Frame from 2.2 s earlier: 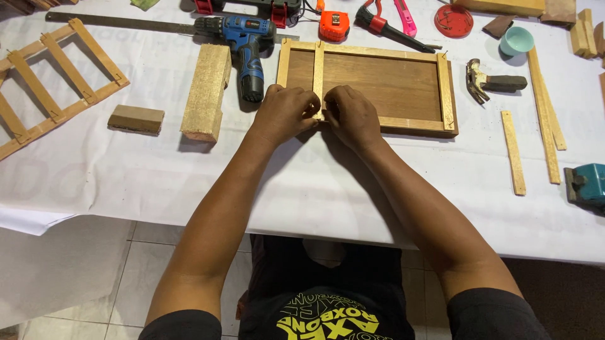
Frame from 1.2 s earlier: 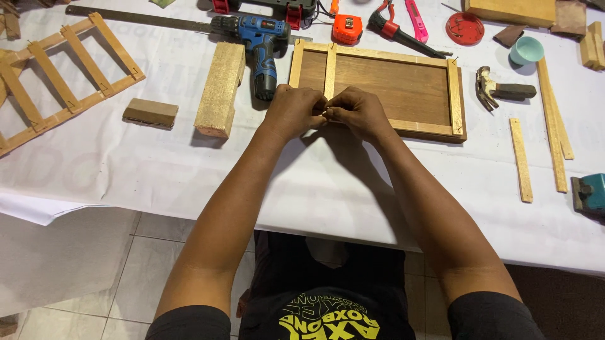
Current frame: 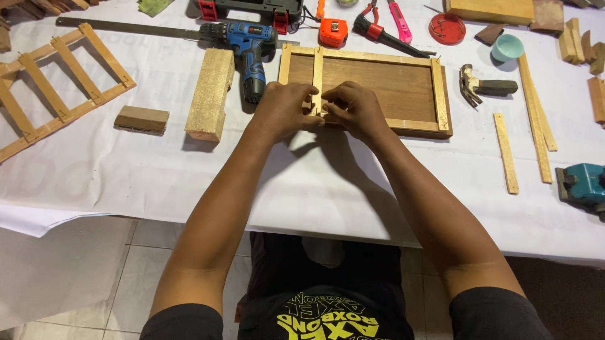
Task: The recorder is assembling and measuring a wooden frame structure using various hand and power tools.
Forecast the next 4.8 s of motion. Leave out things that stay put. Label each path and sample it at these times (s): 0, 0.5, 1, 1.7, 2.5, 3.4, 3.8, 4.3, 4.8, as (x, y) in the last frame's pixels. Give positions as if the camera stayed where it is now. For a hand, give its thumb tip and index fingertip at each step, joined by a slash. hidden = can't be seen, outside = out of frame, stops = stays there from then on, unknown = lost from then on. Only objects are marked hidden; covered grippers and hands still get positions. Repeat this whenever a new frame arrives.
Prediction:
claw hammer with black handle: (486, 86) (486, 86) (486, 86) (469, 83) (453, 72) (342, 97) (340, 98) (339, 97) (337, 77)
left hand: (321, 123)/(316, 95) (413, 112)/(414, 91) (477, 108)/(483, 86) (460, 86)/(457, 76) (440, 92)/(456, 61) (314, 115)/(305, 99) (315, 114)/(306, 106) (313, 114)/(305, 107) (313, 114)/(312, 98)
right hand: (323, 111)/(326, 101) (417, 106)/(423, 93) (486, 101)/(495, 89) (470, 92)/(471, 77) (450, 80)/(452, 67) (341, 103)/(345, 93) (339, 108)/(343, 98) (339, 109)/(343, 99) (336, 90)/(340, 76)

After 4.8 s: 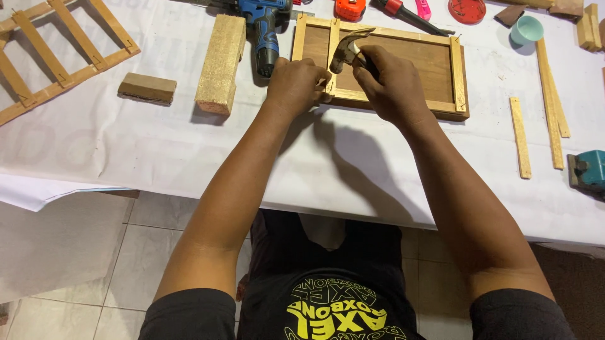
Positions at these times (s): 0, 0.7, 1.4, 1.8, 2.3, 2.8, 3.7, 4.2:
claw hammer with black handle: (359, 57) (358, 48) (352, 52) (349, 57) (346, 65) (344, 66) (347, 54) (344, 71)
right hand: (357, 71)/(362, 55) (353, 61)/(358, 47) (350, 62)/(356, 49) (347, 71)/(354, 61) (345, 77)/(353, 71) (343, 79)/(352, 71) (345, 70)/(352, 63) (343, 81)/(351, 73)

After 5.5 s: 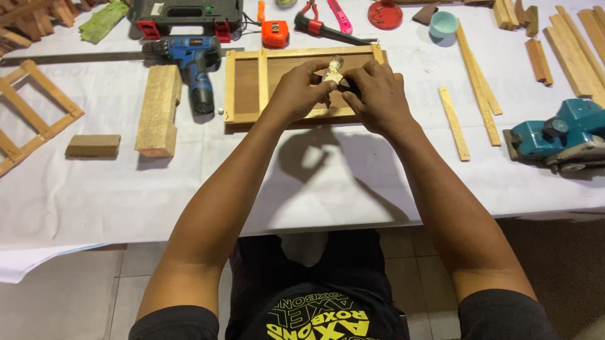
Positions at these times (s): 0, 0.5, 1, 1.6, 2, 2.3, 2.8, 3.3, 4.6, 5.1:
claw hammer with black handle: (345, 83) (414, 68) (408, 73) (436, 78) stops
short thin wooden slat: (454, 124) (454, 124) (454, 124) (454, 124) (454, 124) (454, 124) (454, 124) (454, 124) (472, 118) (472, 99)
left hand: (334, 83)/(333, 63) (412, 67)/(403, 54) (408, 75)/(402, 69) (326, 50)/(321, 37) (261, 43)/(256, 33) (226, 54)/(223, 44) (244, 37)/(240, 26) (369, 40)/(362, 25) (458, 120)/(443, 116) (447, 105)/(439, 101)
right hand: (344, 96)/(347, 77) (420, 71)/(421, 56) (417, 73)/(414, 61) (333, 48)/(329, 37) (264, 40)/(263, 29) (228, 53)/(228, 42) (250, 42)/(251, 27) (375, 47)/(376, 31) (461, 123)/(466, 114) (461, 103)/(462, 93)

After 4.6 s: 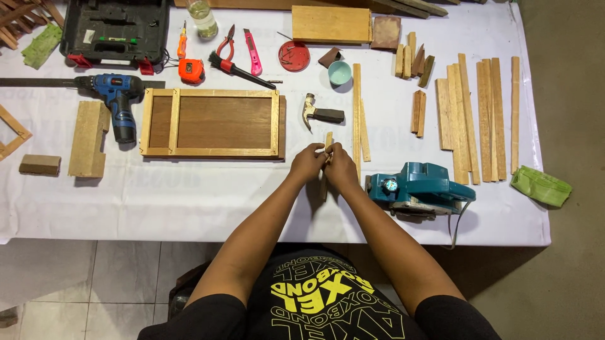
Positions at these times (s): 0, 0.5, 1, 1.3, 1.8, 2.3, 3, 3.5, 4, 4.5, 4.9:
short thin wooden slat: (327, 161) (317, 151) (265, 144) (232, 134) (226, 128) (213, 126) (220, 122) stops
orange tape measure: (191, 71) (191, 71) (191, 71) (191, 71) (191, 71) (191, 71) (186, 68) (178, 49) (147, 44) (155, 83) (166, 93)
left hand: (326, 155)/(322, 146) (315, 144)/(315, 136) (258, 135)/(259, 127) (226, 126)/(228, 116) (213, 121)/(216, 107) (193, 105)/(190, 91) (174, 73)/(170, 46) (159, 59)/(160, 28) (140, 45)/(143, 42) (152, 81)/(154, 83) (159, 85)/(158, 89)
right hand: (325, 160)/(331, 151) (315, 150)/(322, 138) (262, 140)/(268, 129) (226, 132)/(232, 119) (221, 126)/(227, 113) (194, 106)/(199, 93) (181, 70)/(182, 49) (181, 45)/(181, 31) (148, 41)/(150, 47) (184, 83)/(190, 82) (194, 87)/(203, 88)

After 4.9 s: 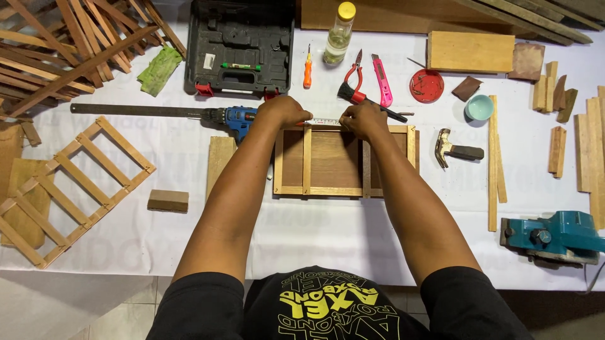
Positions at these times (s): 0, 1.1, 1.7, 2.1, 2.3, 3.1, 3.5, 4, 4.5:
orange tape measure: (299, 121) (308, 148) (294, 183) (293, 185) (292, 186) (292, 188) (314, 163) (320, 112) (320, 80)
left hand: (311, 119)/(301, 119) (324, 150)/(306, 152) (311, 185)/(299, 187) (307, 188)/(294, 189) (305, 189)/(295, 188) (306, 188)/(295, 187) (327, 184)/(315, 161) (322, 129)/(325, 97) (318, 92)/(321, 66)
right hand: (341, 120)/(345, 119) (322, 152)/(319, 149) (328, 185)/(331, 183) (331, 188)/(335, 186) (330, 187)/(334, 186) (330, 186)/(335, 186) (322, 166)/(323, 164) (326, 103)/(324, 103) (323, 78)/(321, 72)

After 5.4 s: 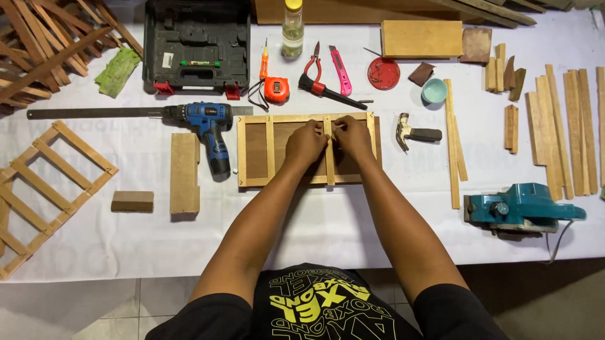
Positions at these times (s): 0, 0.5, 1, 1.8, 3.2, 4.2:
short thin wooden slat: (329, 151) (315, 148) (303, 151) stops
left hand: (327, 137)/(319, 127) (314, 145)/(308, 133) (300, 147)/(297, 136) stops
right hand: (333, 129)/(337, 124) (319, 140)/(321, 131) (309, 140)/(309, 132) (308, 144)/(310, 134) stops

